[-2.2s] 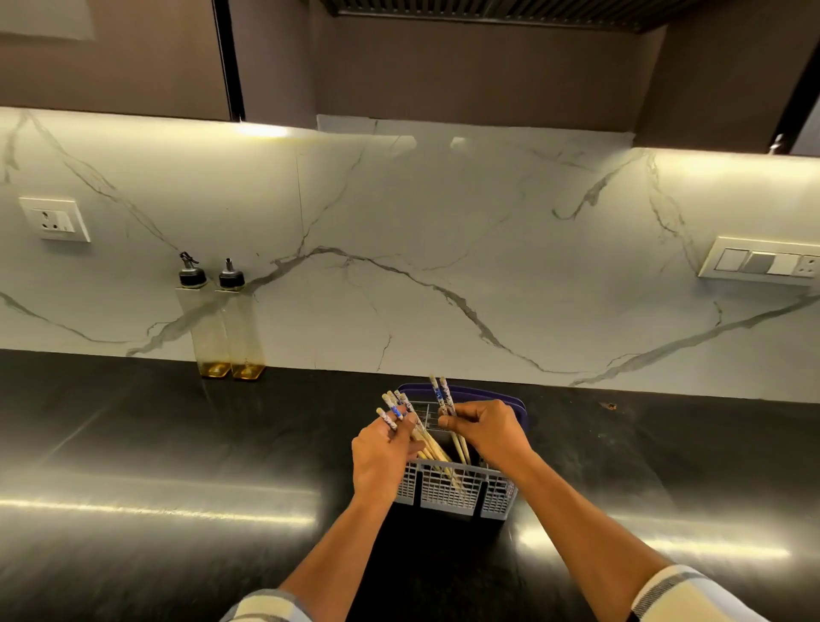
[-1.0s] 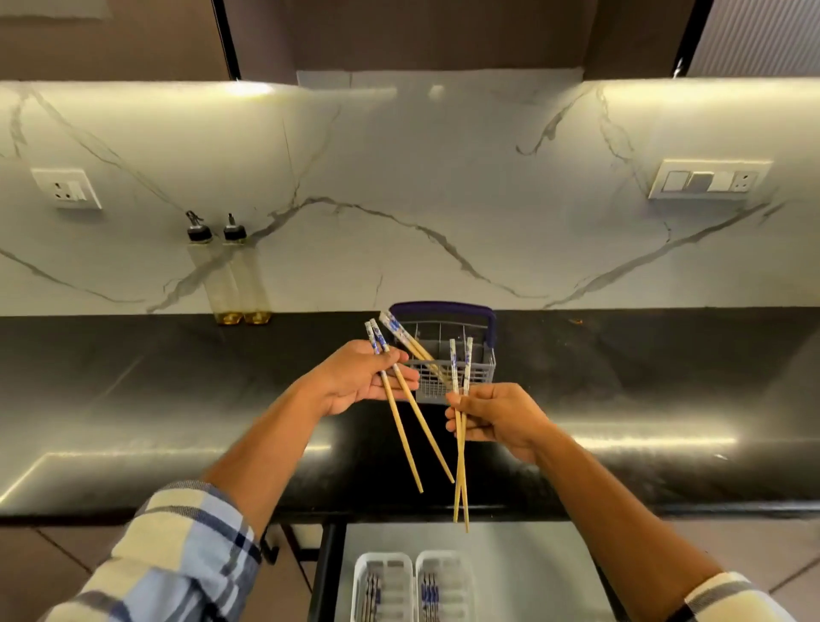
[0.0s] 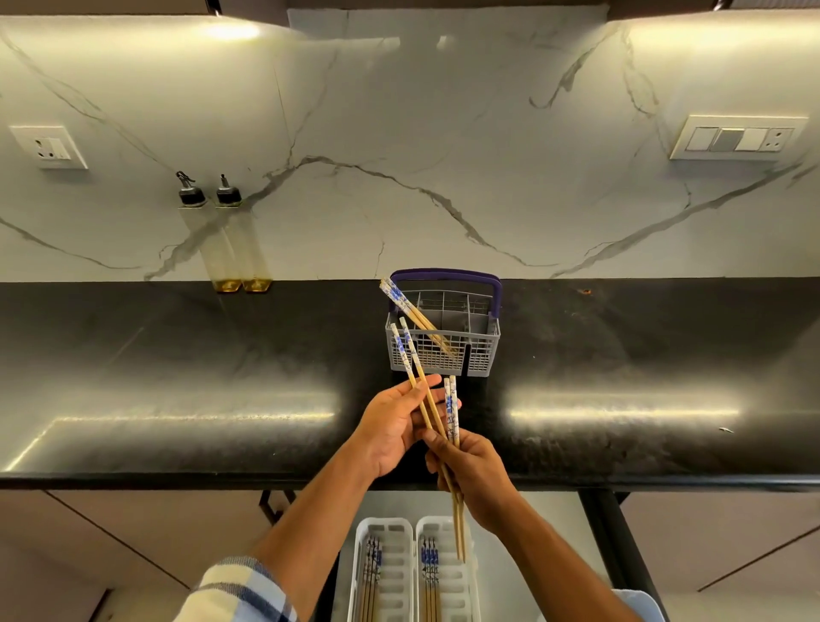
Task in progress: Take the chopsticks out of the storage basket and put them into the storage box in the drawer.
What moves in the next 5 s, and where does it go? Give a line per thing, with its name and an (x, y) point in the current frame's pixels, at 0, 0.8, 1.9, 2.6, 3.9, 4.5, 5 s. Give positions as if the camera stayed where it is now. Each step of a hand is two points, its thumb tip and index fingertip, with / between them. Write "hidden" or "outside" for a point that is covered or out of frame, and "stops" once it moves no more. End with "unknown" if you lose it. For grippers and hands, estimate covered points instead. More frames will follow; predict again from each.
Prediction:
pair of wooden chopsticks with blue-white tops: (425, 400) (414, 413) (413, 438) (388, 619) outside outside outside
pair of wooden chopsticks with blue-white tops: (456, 468) (463, 476) (438, 490) (447, 618) outside stops
left hand: (423, 385)/(443, 382) (420, 395)/(433, 392) (418, 422)/(427, 417) (398, 586)/(406, 588) (403, 609)/(399, 616) (390, 611)/(383, 612) (383, 599)/(380, 599)
right hand: (426, 433)/(421, 451) (451, 426)/(433, 446) (433, 484)/(427, 488) (443, 604)/(441, 620) (450, 606)/(451, 608) (452, 600)/(453, 602) (443, 612)/(449, 599)

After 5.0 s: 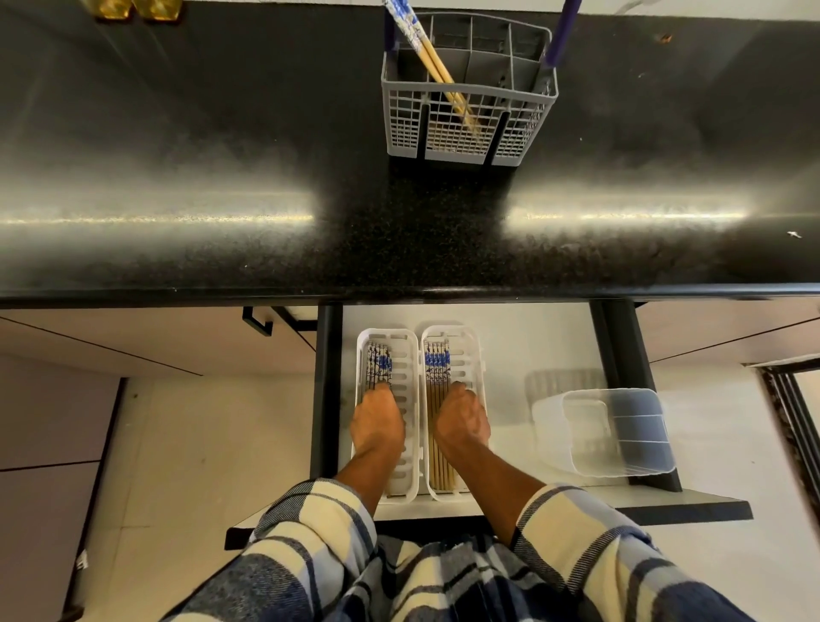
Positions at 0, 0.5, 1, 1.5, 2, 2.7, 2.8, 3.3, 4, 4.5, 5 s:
pair of wooden chopsticks with blue-white tops: hidden hidden hidden hidden (421, 57) outside outside outside (421, 236) (390, 376) (399, 414)
pair of wooden chopsticks with blue-white tops: hidden hidden hidden hidden (434, 50) outside outside outside (482, 238) (465, 383) (461, 408)
left hand: (390, 397)/(386, 395) (402, 387)/(401, 382) (369, 11)/(331, 2) (413, 55)/(410, 66) (414, 42)/(421, 43) outside outside outside (427, 174)/(424, 182) (392, 347)/(394, 349) (401, 381)/(398, 375)
right hand: (448, 404)/(453, 393) (451, 391)/(446, 388) (575, 5)/outside (451, 27)/(442, 41) (434, 38)/(428, 42) outside outside outside (480, 195)/(473, 200) (463, 361)/(458, 365) (460, 378)/(467, 380)

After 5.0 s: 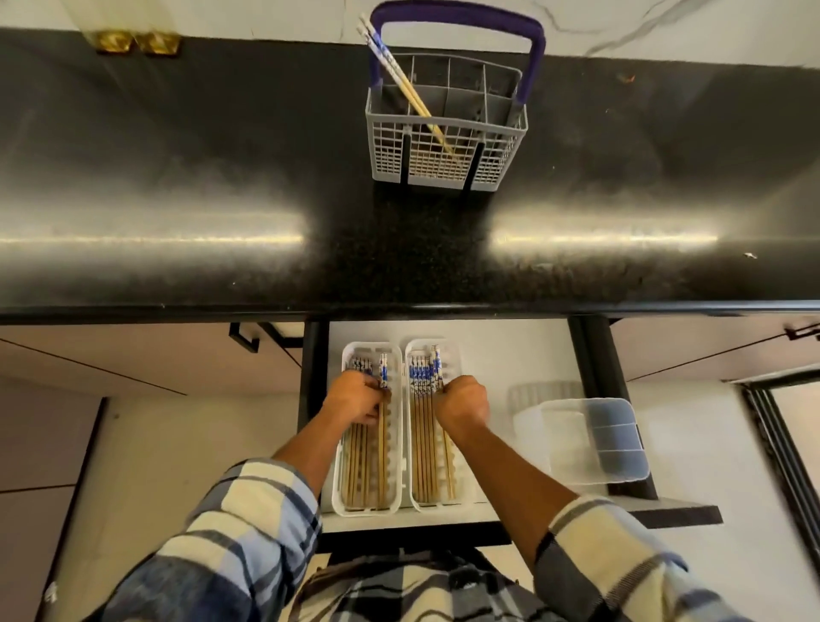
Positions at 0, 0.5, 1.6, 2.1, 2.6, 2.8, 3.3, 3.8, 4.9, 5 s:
single wooden chopstick with blue-white top: hidden hidden hidden hidden hidden hidden hidden hidden (415, 85) (422, 48)
single wooden chopstick with blue-white top: hidden hidden hidden hidden hidden hidden hidden hidden (421, 83) (427, 46)
left hand: (385, 397)/(383, 391) (394, 384)/(391, 390) (383, 384)/(382, 385) (382, 390)/(383, 397) (386, 433)/(380, 429) (385, 443)/(380, 439) (388, 425)/(383, 435) (401, 148)/(381, 148) (406, 68)/(416, 72) (414, 28)/(420, 27)
right hand: (443, 393)/(451, 395) (438, 386)/(444, 391) (435, 390)/(436, 393) (437, 399)/(438, 402) (436, 421)/(438, 419) (435, 435)/(436, 427) (441, 405)/(441, 401) (454, 170)/(456, 180) (417, 76)/(407, 80) (423, 41)/(413, 40)

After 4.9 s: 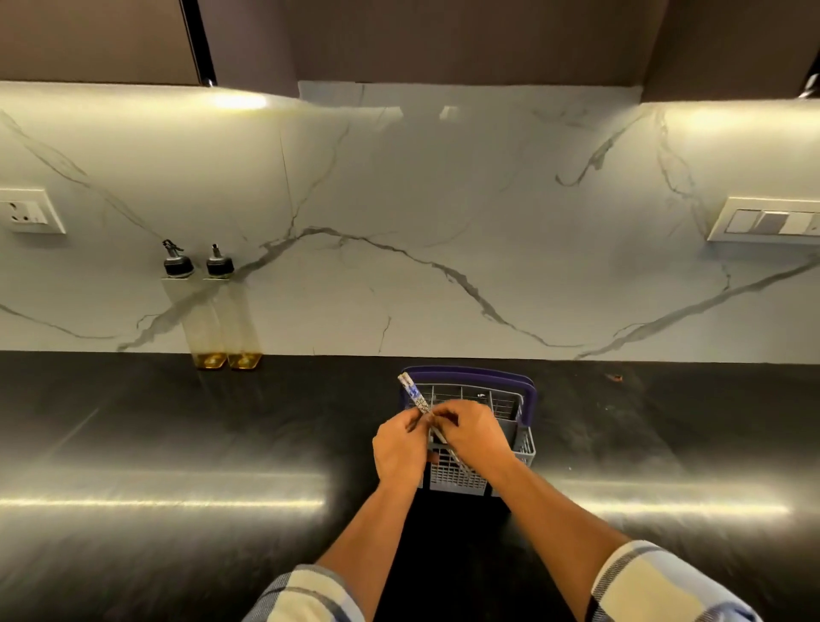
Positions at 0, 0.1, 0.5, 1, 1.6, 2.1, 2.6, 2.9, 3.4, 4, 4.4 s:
single wooden chopstick with blue-white top: (433, 422) (437, 403) (451, 344) (447, 411) outside outside outside outside outside hidden hidden
single wooden chopstick with blue-white top: (438, 421) (441, 402) (456, 344) (478, 415) outside outside outside outside outside hidden hidden
left hand: (426, 411)/(434, 412) (431, 392)/(436, 389) (446, 313)/(444, 305) (446, 391)/(448, 384) outside outside outside outside outside outside outside
right hand: (435, 415)/(427, 418) (439, 398)/(431, 396) (452, 319)/(449, 321) (480, 408)/(479, 415) outside outside outside outside outside outside outside

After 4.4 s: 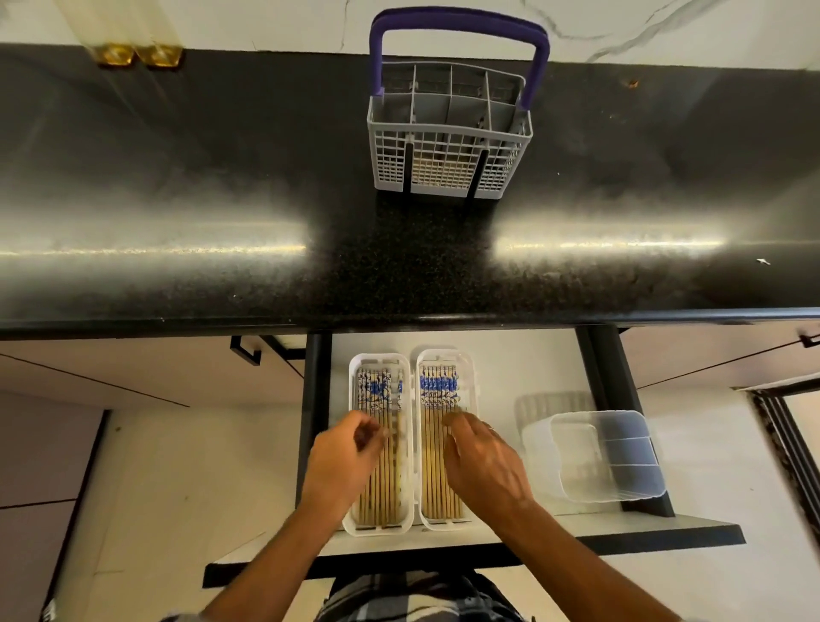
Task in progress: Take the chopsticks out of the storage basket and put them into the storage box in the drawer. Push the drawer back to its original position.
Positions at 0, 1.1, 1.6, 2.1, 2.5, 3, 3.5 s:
kitchen drawer with black rails and handle: (469, 437) (464, 441) (462, 406) (462, 377) (457, 360) (452, 344) (449, 340)
left hand: (386, 436)/(379, 429) (375, 570)/(380, 532) (371, 519)/(374, 491) (366, 438)/(370, 412) (369, 378)/(357, 356) (344, 350)/(333, 286) (334, 344)/(332, 287)
right hand: (449, 443)/(447, 425) (583, 555)/(567, 547) (566, 501)/(561, 485) (548, 428)/(552, 412) (539, 389)/(549, 364) (547, 342)/(568, 284) (546, 339)/(559, 281)

